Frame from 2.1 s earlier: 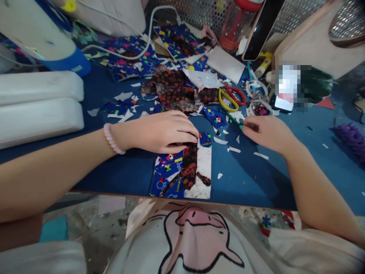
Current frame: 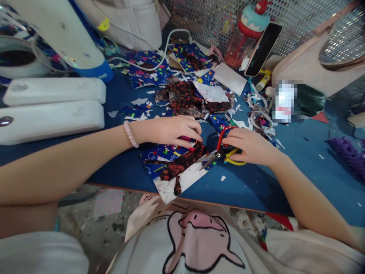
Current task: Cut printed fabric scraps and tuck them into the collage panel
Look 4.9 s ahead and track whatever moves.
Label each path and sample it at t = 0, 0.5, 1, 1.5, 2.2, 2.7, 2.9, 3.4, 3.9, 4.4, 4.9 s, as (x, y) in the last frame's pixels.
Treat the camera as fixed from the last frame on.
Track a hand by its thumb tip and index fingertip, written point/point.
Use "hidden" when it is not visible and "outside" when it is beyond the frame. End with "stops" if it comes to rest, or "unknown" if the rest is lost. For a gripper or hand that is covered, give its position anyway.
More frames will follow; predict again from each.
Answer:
left hand: (196, 146)/(201, 146) (196, 146)/(202, 146) (195, 147)/(201, 146) (197, 145)/(199, 145) (200, 153)/(198, 148) (198, 151)/(199, 148) (198, 152)/(201, 148) (200, 154)/(199, 150) (200, 154)/(200, 150) (198, 153)/(200, 152) (193, 167)/(194, 167)
right hand: (225, 152)/(222, 147) (222, 152)/(220, 148) (222, 152)/(220, 148) (226, 150)/(222, 148) (232, 153)/(226, 149) (231, 156)/(225, 151) (231, 156)/(226, 152) (231, 156)/(225, 152) (230, 156)/(224, 152) (233, 154)/(225, 150) (237, 152)/(229, 148)

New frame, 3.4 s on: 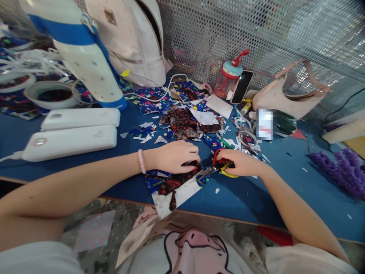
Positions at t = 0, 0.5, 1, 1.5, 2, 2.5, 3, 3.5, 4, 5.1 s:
red and yellow handled scissors: (216, 168) (215, 168) (216, 166) (220, 163) (220, 163) (217, 168) (210, 171) (208, 173) stops
left hand: (196, 168)/(195, 165) (196, 168)/(196, 164) (194, 167)/(196, 166) (190, 180)/(191, 180) (193, 177)/(189, 180) (192, 174)/(188, 178) (192, 174)/(188, 177) (193, 173)/(188, 176) (195, 167)/(191, 170) (192, 151)/(189, 150)
right hand: (223, 169)/(218, 166) (222, 169)/(217, 166) (225, 168)/(218, 165) (228, 166)/(221, 163) (228, 167)/(221, 164) (223, 169)/(220, 167) (217, 174)/(212, 169) (214, 174)/(209, 171) stops

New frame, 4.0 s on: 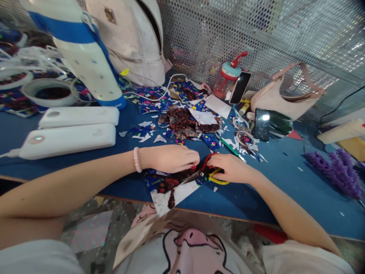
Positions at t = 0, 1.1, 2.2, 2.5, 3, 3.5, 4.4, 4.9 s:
red and yellow handled scissors: (206, 173) (206, 172) (210, 164) (210, 165) (213, 161) (215, 161) (217, 157) (216, 157)
fabric collage panel: (171, 180) (171, 178) (175, 174) (179, 175) (185, 176) stops
left hand: (194, 166)/(190, 169) (191, 150)/(188, 149) (188, 146)/(182, 144) (188, 146)/(181, 144) (186, 148)/(179, 146) (187, 148)/(180, 147) (188, 149)/(186, 149) (189, 149)/(187, 149)
right hand: (212, 174)/(208, 172) (212, 174)/(208, 171) (217, 166)/(213, 162) (217, 167)/(213, 162) (218, 165)/(214, 160) (222, 164)/(217, 158) (221, 162)/(218, 156) (220, 162)/(217, 156)

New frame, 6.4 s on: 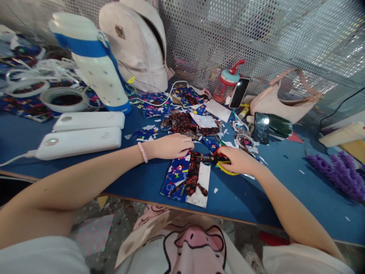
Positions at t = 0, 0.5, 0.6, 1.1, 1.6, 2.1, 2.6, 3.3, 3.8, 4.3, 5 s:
red and yellow handled scissors: (217, 159) (216, 159) (216, 159) (219, 157) (218, 157) (218, 156) (219, 155) (223, 152) (228, 145) (229, 147) (230, 149)
left hand: (190, 150)/(188, 151) (190, 151)/(189, 151) (190, 151)/(188, 151) (190, 151)/(189, 152) (191, 151)/(188, 153) (191, 151)/(188, 153) (193, 157)/(192, 158) (190, 157)/(198, 161) (189, 157)/(198, 162) (190, 158)/(196, 161) (190, 158)/(195, 162)
right hand: (220, 164)/(217, 158) (220, 164)/(218, 159) (220, 164)/(218, 159) (223, 162)/(220, 157) (223, 162)/(219, 158) (221, 160)/(220, 157) (223, 160)/(222, 157) (225, 156)/(224, 153) (228, 149)/(229, 145) (229, 150)/(230, 147) (231, 151)/(227, 145)

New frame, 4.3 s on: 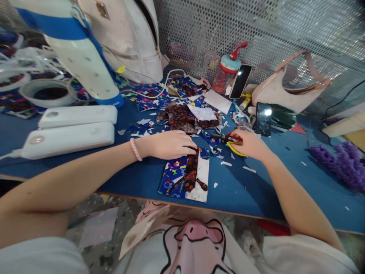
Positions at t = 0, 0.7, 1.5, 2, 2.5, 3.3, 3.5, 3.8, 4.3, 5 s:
red and yellow handled scissors: (229, 140) (231, 142) (231, 144) (231, 142) (237, 133) (239, 139) stops
green craft knife: hidden hidden (231, 139) (228, 143) (223, 139) stops
blue printed fabric scrap: (210, 138) (210, 138) (210, 138) (210, 138) (210, 138) (209, 139) (208, 136) (215, 141) (204, 154) (197, 165)
right hand: (229, 143)/(231, 140) (232, 144)/(227, 138) (229, 144)/(227, 139) (228, 148)/(226, 138) (233, 139)/(235, 131) (214, 157)/(207, 145) (215, 155)/(208, 142) (221, 147)/(212, 143) (214, 157)/(204, 155) (207, 179)/(199, 179)

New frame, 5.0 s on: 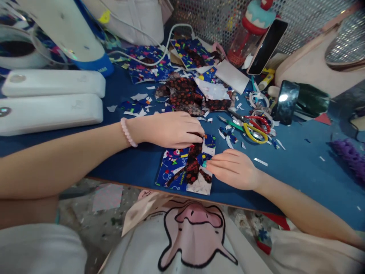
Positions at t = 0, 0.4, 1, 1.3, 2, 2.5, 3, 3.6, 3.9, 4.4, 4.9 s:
blue printed fabric scrap: (205, 160) (205, 159) (208, 159) (212, 156) (215, 149) (215, 159) (205, 150) (202, 140) (203, 141) (217, 145) (217, 143)
left hand: (193, 144)/(200, 147) (197, 157)/(202, 167) (203, 169)/(199, 169) (201, 173)/(196, 179) (198, 171)/(194, 181) (201, 161)/(198, 164) (201, 146)/(197, 147) (197, 134)/(195, 137) (198, 136)/(197, 139) (203, 148)/(205, 148) (202, 144)/(203, 144)
right hand: (213, 171)/(204, 170) (218, 169)/(205, 168) (220, 166)/(209, 165) (225, 157)/(215, 159) (229, 149)/(220, 149) (231, 164)/(218, 158) (228, 162)/(219, 157) (231, 145)/(225, 146) (232, 136)/(224, 134) (219, 150)/(215, 139) (227, 141)/(227, 132)

